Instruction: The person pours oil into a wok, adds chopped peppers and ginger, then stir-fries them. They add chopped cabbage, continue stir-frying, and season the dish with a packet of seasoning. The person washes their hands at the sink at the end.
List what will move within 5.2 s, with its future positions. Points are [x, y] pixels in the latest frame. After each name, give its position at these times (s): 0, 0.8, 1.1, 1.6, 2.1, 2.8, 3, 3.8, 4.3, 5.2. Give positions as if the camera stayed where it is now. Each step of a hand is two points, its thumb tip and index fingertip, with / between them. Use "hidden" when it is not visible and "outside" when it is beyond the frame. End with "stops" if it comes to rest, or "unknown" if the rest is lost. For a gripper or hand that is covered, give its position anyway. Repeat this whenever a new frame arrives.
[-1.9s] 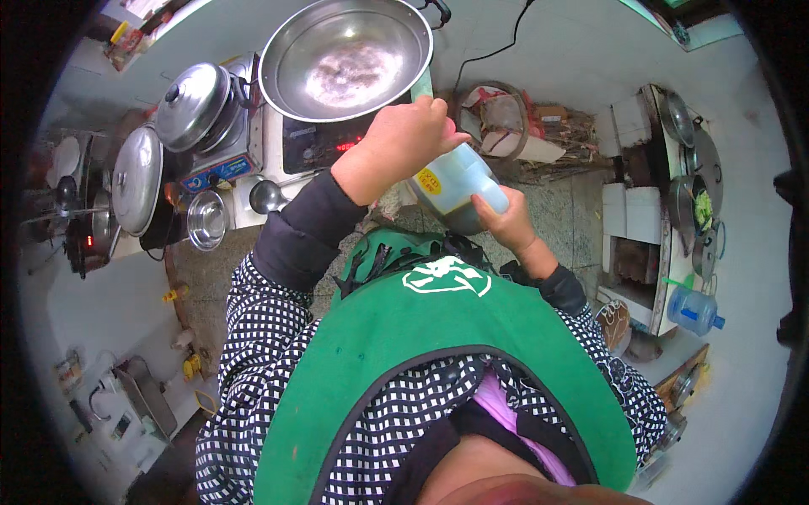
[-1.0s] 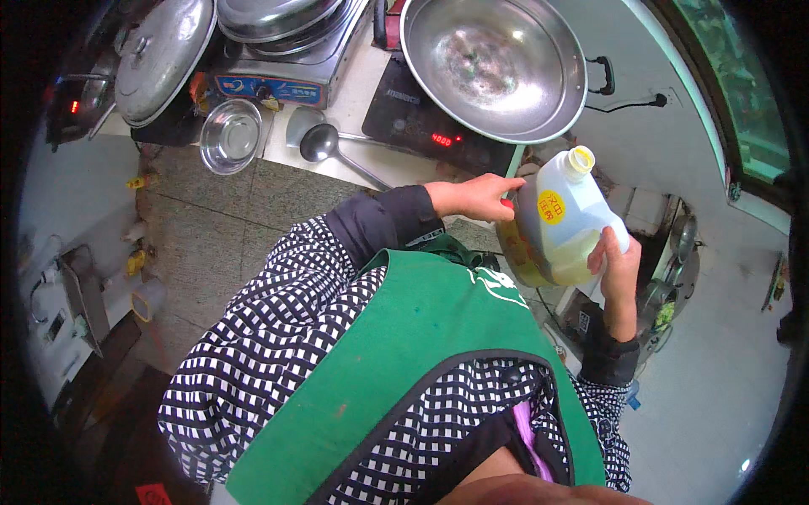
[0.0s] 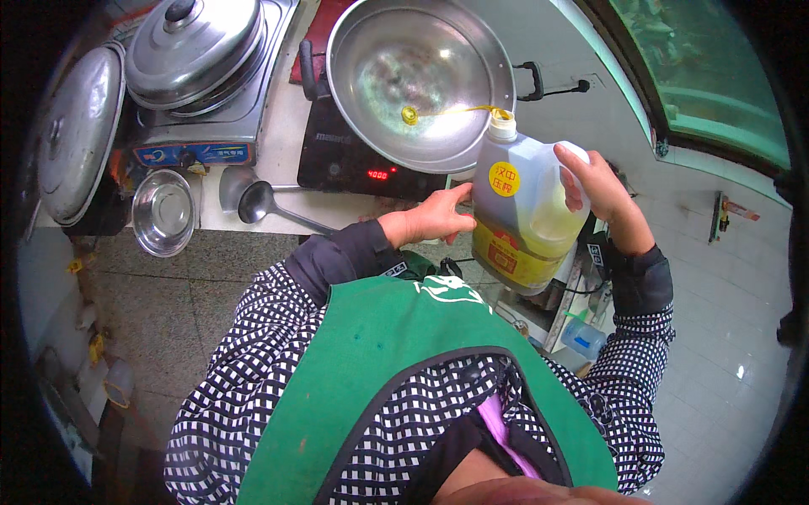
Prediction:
plastic cooking oil jug: [527, 208] [525, 209] [524, 208] [509, 207] [499, 222] [514, 299] [520, 322] [452, 459] outside outside
red bottle cap: hidden hidden hidden hidden [444, 183] [503, 260] [513, 285] [449, 419] [415, 480] outside
left hand: [472, 224]/[485, 189] [472, 222]/[482, 189] [471, 221]/[480, 189] [459, 215]/[468, 181] [455, 194]/[452, 176] [505, 269]/[512, 247] [512, 295]/[522, 277] [443, 424]/[452, 415] [409, 482]/[417, 479] [416, 487]/[417, 492]
right hand: [556, 147]/[570, 180] [550, 148]/[566, 180] [550, 149]/[565, 182] [554, 179]/[557, 213] [538, 234]/[537, 255] [519, 317]/[514, 311] [517, 338]/[512, 334] [427, 447]/[415, 446] [389, 492]/[378, 491] outside

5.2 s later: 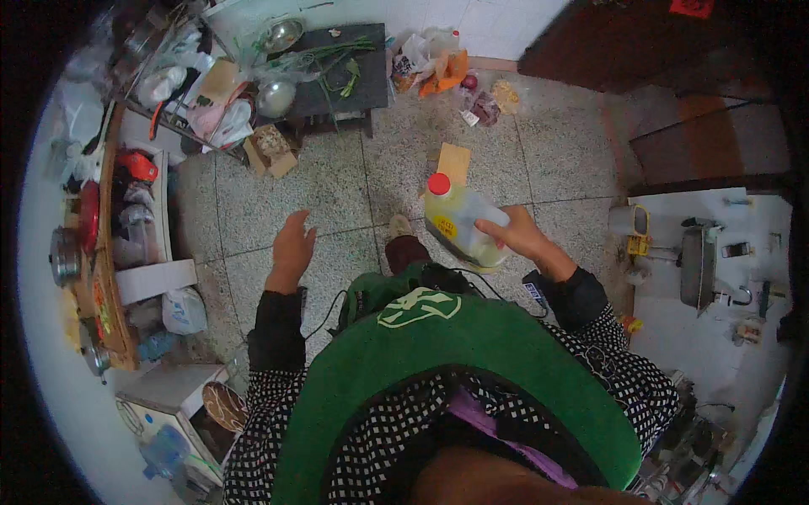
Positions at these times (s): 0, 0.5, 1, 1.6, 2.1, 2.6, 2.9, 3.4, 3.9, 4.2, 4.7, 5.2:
plastic cooking oil jug: [464, 225] [442, 78] outside outside outside outside outside outside outside outside outside hidden
red bottle cap: [439, 184] [438, 65] outside hidden hidden hidden hidden hidden hidden hidden hidden hidden
left hand: [311, 231]/[305, 213] [273, 255]/[270, 256] [260, 195]/[262, 199] [344, 241]/[341, 250] [328, 218]/[328, 218] [336, 205]/[333, 208] [326, 209]/[325, 211] [292, 277]/[292, 278] [282, 333]/[282, 330] [256, 361]/[257, 359] [165, 383]/[166, 384] [112, 354]/[107, 353]
right hand: [477, 226]/[486, 233] [460, 96]/[470, 114] outside outside outside outside outside [332, 16]/[336, 18] [165, 180]/[170, 180] [124, 233]/[128, 232] [93, 251]/[89, 247] [98, 254]/[94, 251]

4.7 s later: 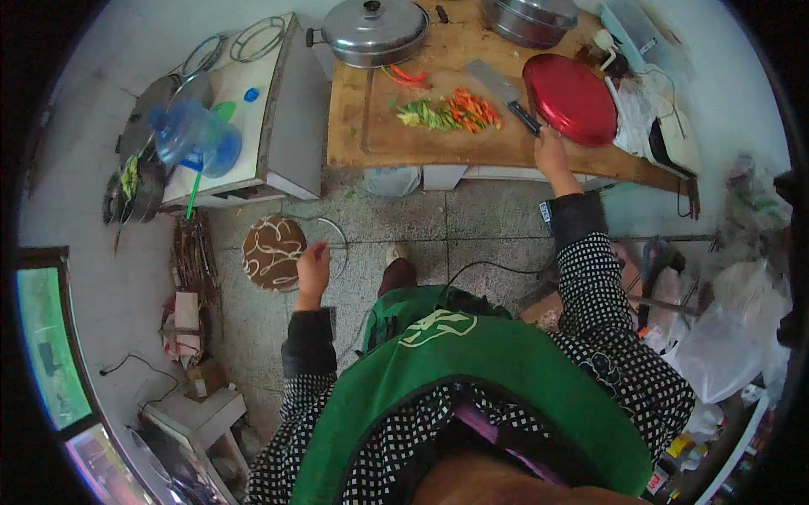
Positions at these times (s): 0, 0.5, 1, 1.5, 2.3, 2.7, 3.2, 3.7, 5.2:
wooden cutting board: [445, 114] [445, 114] [445, 114] [451, 124] [444, 163] [457, 201] [454, 198] [464, 267] [629, 237]
cleaver with black handle: [501, 91] [495, 87] [561, 139] [563, 150] [519, 181] [545, 197] [540, 156] [503, 111] [631, 151]
whole red chili peppers: [407, 77] [407, 77] [435, 73] [417, 71] [417, 71] [417, 71] [417, 71] [417, 71] hidden
chopped green peppers and ginger: [427, 116] [427, 116] [427, 116] [422, 116] [427, 179] [459, 231] [475, 238] [527, 290] [669, 178]
chopped red peppers: [473, 110] [473, 110] [473, 110] [469, 111] [465, 144] [475, 181] [466, 171] [459, 263] [704, 236]
left hand: [326, 250]/[324, 244] [368, 116]/[370, 99] [417, 76]/[419, 74] [398, 78]/[389, 79] [387, 141]/[368, 144] [409, 204]/[397, 214] [408, 221]/[405, 219] [435, 333]/[440, 297] [649, 290]/[613, 270]
right hand: [538, 139]/[543, 127] [523, 131]/[528, 119] [535, 187]/[541, 196] [518, 179]/[517, 180] [469, 208]/[472, 211] [500, 234]/[507, 238] [507, 216]/[522, 217] [507, 203]/[517, 193] [667, 126]/[652, 114]

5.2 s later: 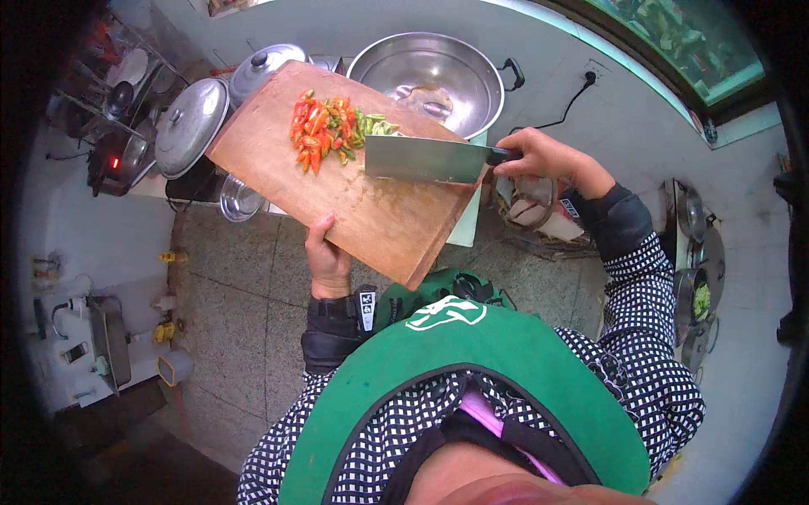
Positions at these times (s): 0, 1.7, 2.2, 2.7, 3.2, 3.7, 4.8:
wooden cutting board: [348, 170] [340, 173] [339, 179] [299, 215] [237, 250] [230, 252] [222, 254]
cleaver with black handle: [432, 159] [438, 91] [428, 96] [425, 156] hidden hidden hidden
chopped green peppers and ginger: [374, 128] [406, 105] [414, 98] stops
chopped red peppers: [322, 128] [319, 130] [316, 136] [239, 177] [185, 224] [176, 227] [170, 238]
left hand: [326, 215]/[330, 190] [314, 221]/[321, 196] [311, 227]/[316, 201] [255, 285]/[266, 251] [213, 323]/[220, 291] [208, 319]/[216, 294] [198, 319]/[212, 300]
right hand: [496, 173]/[500, 167] [481, 128]/[492, 136] [467, 123]/[481, 138] [422, 174]/[418, 151] [335, 282]/[323, 266] [316, 269]/[305, 260] [407, 210]/[417, 208]

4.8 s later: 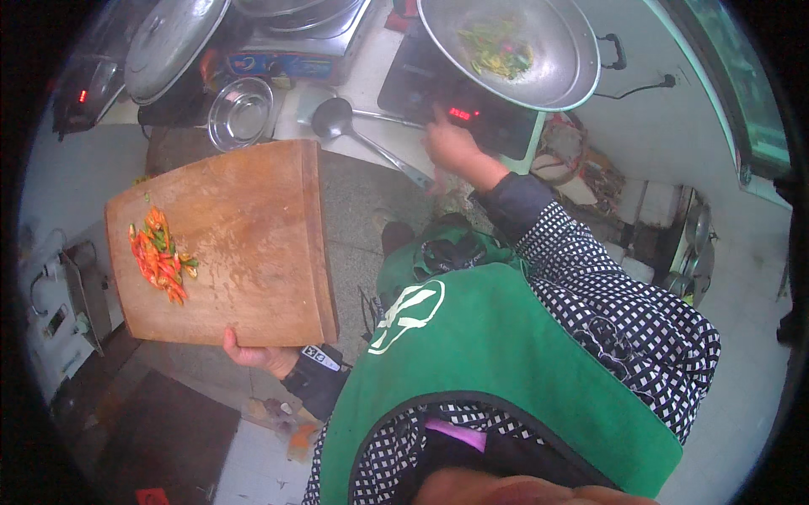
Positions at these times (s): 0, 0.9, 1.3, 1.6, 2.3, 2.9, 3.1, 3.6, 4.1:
chopped green peppers and ginger: [497, 49] [497, 49] [497, 49] [497, 49] [497, 49] [497, 49] [497, 49] [378, 60] [324, 89]
chopped red peppers: [159, 255] [160, 256] [160, 254] [159, 255] [160, 252] [160, 251] [161, 250] [161, 238] [162, 235]
steel ladle: [353, 133] [352, 132] [355, 115] [360, 111] [360, 111] [360, 111] [360, 111] hidden hidden
steel spatula: [362, 114] [362, 114] [362, 114] [374, 89] [370, 84] [310, 99] [390, 28] [393, 12] [376, 87]
left hand: [222, 333]/[226, 297] [221, 329]/[223, 297] [225, 333]/[226, 297] [225, 331]/[231, 295] [223, 332]/[226, 294] [221, 326]/[221, 289] [223, 323]/[219, 286] [225, 319]/[218, 278] [224, 314]/[213, 277]
right hand: [424, 143]/[435, 139] [400, 169]/[403, 163] [405, 142]/[417, 138] [424, 127]/[427, 122] [411, 121]/[411, 121] [407, 123]/[407, 116] [488, 93]/[488, 73] [445, 39]/[433, 28] [461, 77]/[441, 72]

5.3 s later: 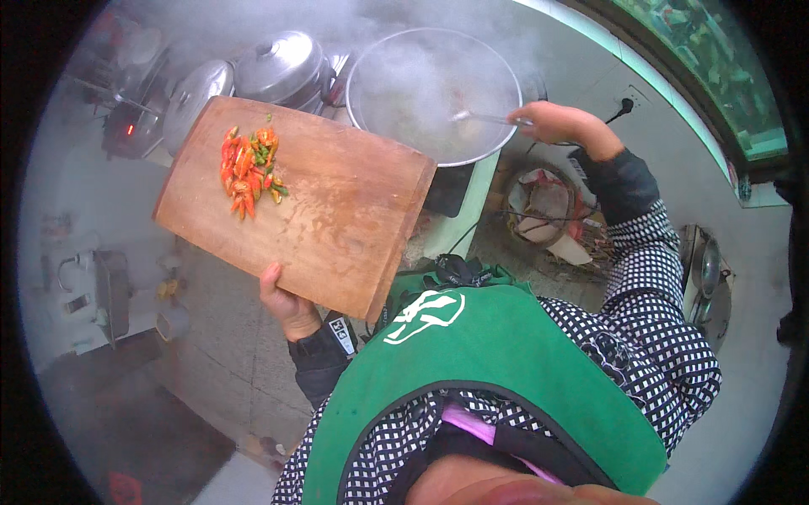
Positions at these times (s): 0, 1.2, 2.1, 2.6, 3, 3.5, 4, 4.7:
wooden cutting board: [295, 205] [330, 188] [322, 187] [317, 192] [284, 228] [291, 303] [325, 307] [309, 275]
chopped green peppers and ginger: hidden hidden hidden hidden [398, 62] [427, 84] [442, 86] [417, 78]
chopped red peppers: [250, 169] [305, 114] [408, 85] [398, 90] [436, 60] [439, 69] [447, 73] [417, 56]
steel spatula: [474, 116] [389, 95] [393, 110] [436, 79] [468, 50] [483, 65] [477, 20] [445, 73]
left hand: [273, 267]/[272, 232] [297, 237]/[302, 202] [288, 233]/[293, 199] [284, 242]/[289, 209] [264, 291]/[260, 254] [285, 340]/[286, 323] [318, 337]/[313, 328] [298, 312]/[288, 298]
right hand: [520, 127]/[502, 117] [462, 142]/[443, 109] [469, 153]/[456, 131] [488, 122]/[481, 104] [507, 71]/[505, 65] [533, 82]/[529, 78] [507, 51]/[511, 53] [481, 105]/[481, 87]

